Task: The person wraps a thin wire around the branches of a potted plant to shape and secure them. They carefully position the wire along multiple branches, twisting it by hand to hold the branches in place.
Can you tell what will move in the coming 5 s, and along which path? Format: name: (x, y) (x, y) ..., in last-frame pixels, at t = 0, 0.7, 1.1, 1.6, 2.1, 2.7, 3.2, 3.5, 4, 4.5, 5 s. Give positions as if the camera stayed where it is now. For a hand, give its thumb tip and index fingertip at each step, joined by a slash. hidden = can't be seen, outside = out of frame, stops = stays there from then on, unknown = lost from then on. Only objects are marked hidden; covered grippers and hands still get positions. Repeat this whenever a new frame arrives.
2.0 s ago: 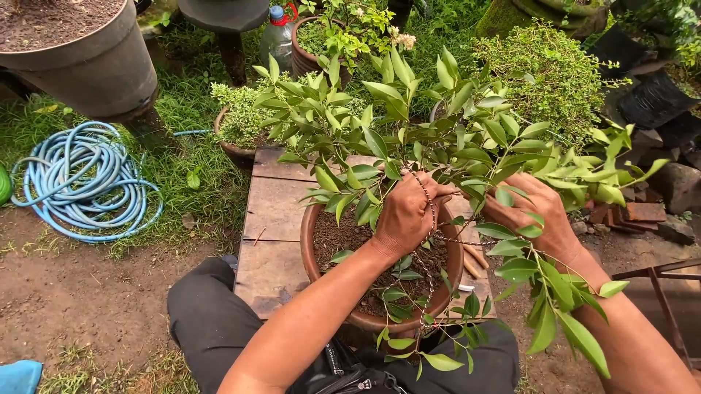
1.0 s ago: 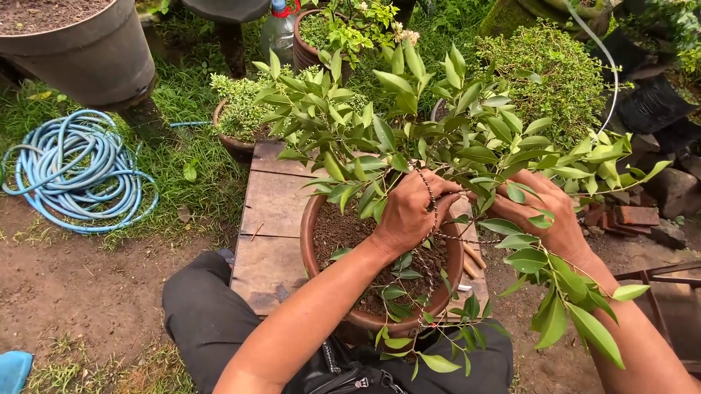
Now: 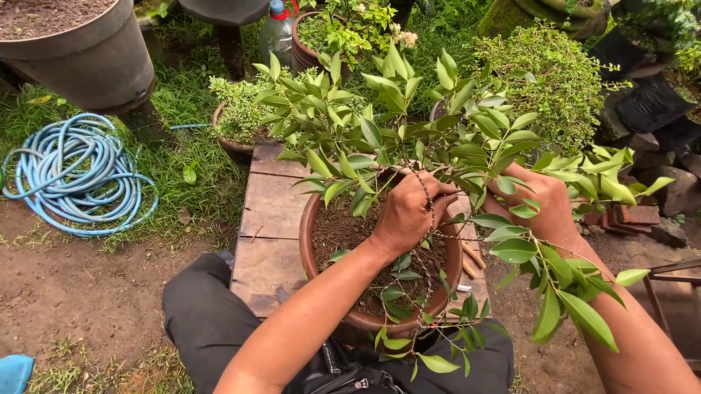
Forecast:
thin silver wire: (548, 181) (548, 183) (529, 170) (546, 141) (539, 133) (551, 111) (546, 122) (541, 104) (573, 238) (595, 219) (604, 216)
left hand: (454, 199)/(450, 189) (455, 200)/(451, 193) (439, 197)/(457, 187) (455, 198)/(453, 192) (453, 196)/(446, 187) (455, 198)/(453, 188) (450, 193)/(450, 185) (450, 191)/(451, 189) (451, 193)/(452, 192) stops
right hand: (490, 193)/(495, 193) (504, 200)/(484, 179) (497, 193)/(486, 183) (534, 156)/(524, 159) (545, 143)/(528, 138) (533, 124)/(516, 95) (479, 201)/(463, 185) (486, 208)/(494, 207) (482, 197)/(486, 196) (508, 212)/(509, 190) (494, 212)/(499, 209)

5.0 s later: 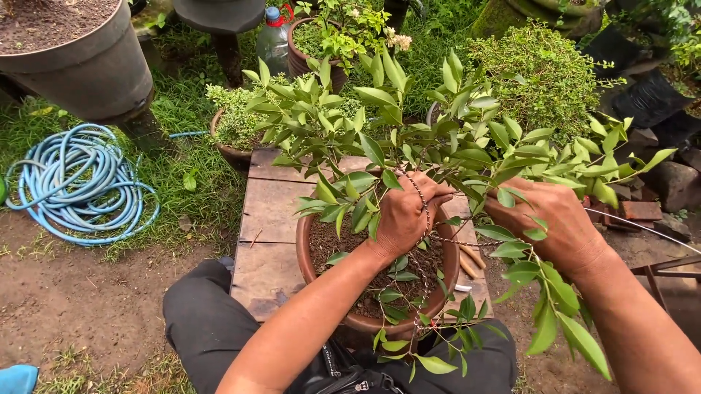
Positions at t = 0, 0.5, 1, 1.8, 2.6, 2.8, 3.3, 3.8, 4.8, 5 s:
thin silver wire: (597, 212) (587, 200) (586, 201) (601, 188) (592, 190) (592, 195) (618, 147) (622, 123) (525, 201) (527, 204)
left hand: (448, 195)/(450, 187) (450, 201)/(447, 190) (445, 197)/(445, 187) (438, 200)/(450, 186) (453, 196)/(436, 188) (453, 198)/(437, 191) (451, 197)/(446, 199) (452, 193)/(452, 185) (450, 194)/(451, 192) (450, 191)/(450, 192)
right hand: (488, 211)/(493, 208) (488, 210)/(483, 190) (491, 191)/(479, 187) (486, 190)/(471, 177) (485, 186)/(488, 185) (484, 191)/(498, 192) (469, 184)/(488, 194) (484, 229)/(481, 221) (494, 216)/(496, 219) (492, 216)/(486, 220)

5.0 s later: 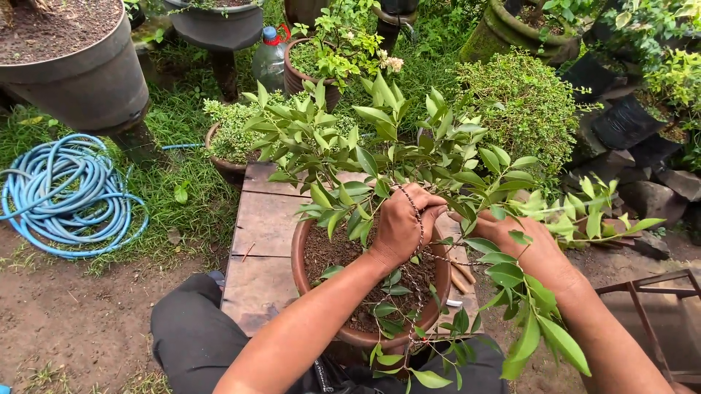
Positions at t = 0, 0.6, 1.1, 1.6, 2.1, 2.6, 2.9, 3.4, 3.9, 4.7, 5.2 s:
thin silver wire: (515, 219) (548, 193) (549, 188) (566, 199) (546, 193) (553, 192) (579, 199) (580, 196) (597, 151) (586, 161) (590, 152)
left hand: (442, 206)/(442, 207) (442, 204)/(442, 199) (443, 204)/(439, 198) (442, 205)/(442, 197) (445, 205)/(443, 200) (446, 204)/(439, 185) (448, 205)/(443, 200) (451, 211)/(439, 204) (449, 212)/(443, 214) (444, 204)/(443, 198) (446, 204)/(443, 201)
right hand: (483, 230)/(477, 234) (534, 210)/(531, 205) (556, 223)/(530, 206) (491, 220)/(486, 218) (476, 207)/(481, 203) (479, 206)/(472, 192) (481, 198)/(479, 190) (469, 202)/(465, 183) (463, 183)/(472, 184) (481, 230)/(467, 214) (493, 241)/(476, 208)

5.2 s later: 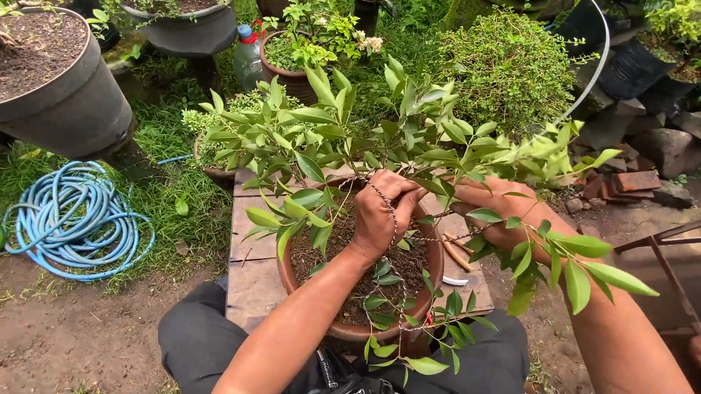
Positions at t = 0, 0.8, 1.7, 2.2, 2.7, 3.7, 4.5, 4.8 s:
thin silver wire: (564, 116) (557, 121) (553, 130) (571, 133) (574, 179) (567, 170) (556, 143) (559, 152)
right hand: (474, 222)/(453, 190) (442, 233)/(408, 201) (462, 207)/(447, 175) (471, 196)/(448, 170) (484, 183)/(458, 191) (449, 188)/(451, 198) (447, 174)/(434, 170) (460, 190)/(434, 176)

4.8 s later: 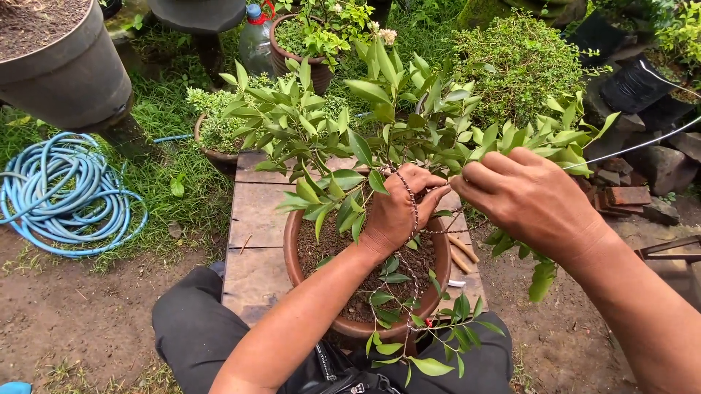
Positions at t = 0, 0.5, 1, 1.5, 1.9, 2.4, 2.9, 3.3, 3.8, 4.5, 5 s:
thin silver wire: (592, 161) (583, 147) (585, 150) (579, 139) (609, 134) (586, 124) (609, 172) (620, 151) (612, 151) (570, 161) (608, 142)
left hand: (448, 189)/(442, 180) (450, 194)/(447, 190) (452, 199)/(449, 187) (453, 200)/(450, 196) (447, 193)/(449, 194) (446, 191)/(447, 180) (441, 188)/(442, 179) (442, 189)/(443, 179) (438, 186)/(449, 183) (452, 187)/(450, 176) (455, 191)/(456, 188)
right hand: (482, 192)/(457, 176) (455, 168)/(461, 166) (466, 168)/(452, 160) (460, 175)/(451, 169) (478, 198)/(465, 208) (499, 202)/(469, 202) (461, 204)/(456, 193) (469, 199)/(465, 191) (476, 186)/(468, 181) (465, 169)/(461, 161) (469, 177)/(469, 181)

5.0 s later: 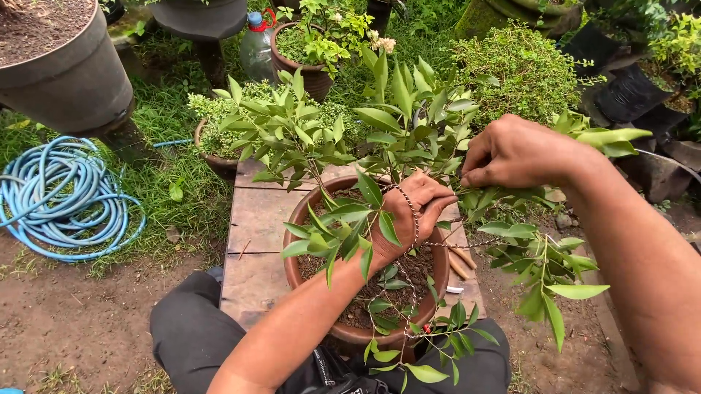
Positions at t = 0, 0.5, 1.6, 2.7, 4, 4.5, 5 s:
thin silver wire: (602, 151) (588, 174) (577, 104) (578, 108) (587, 96) (559, 58) (559, 65)
left hand: (454, 198)/(454, 194) (448, 192)/(451, 185) (442, 181)/(444, 178) (440, 182)/(440, 173) (454, 177)/(453, 170) (447, 169)/(448, 153) (451, 166)/(443, 154)
right hand: (468, 184)/(467, 188) (464, 155)/(457, 146) (469, 194)/(475, 169) (474, 172)/(475, 167) (470, 169)/(471, 171) (465, 170)/(465, 155) (472, 173)/(462, 155)

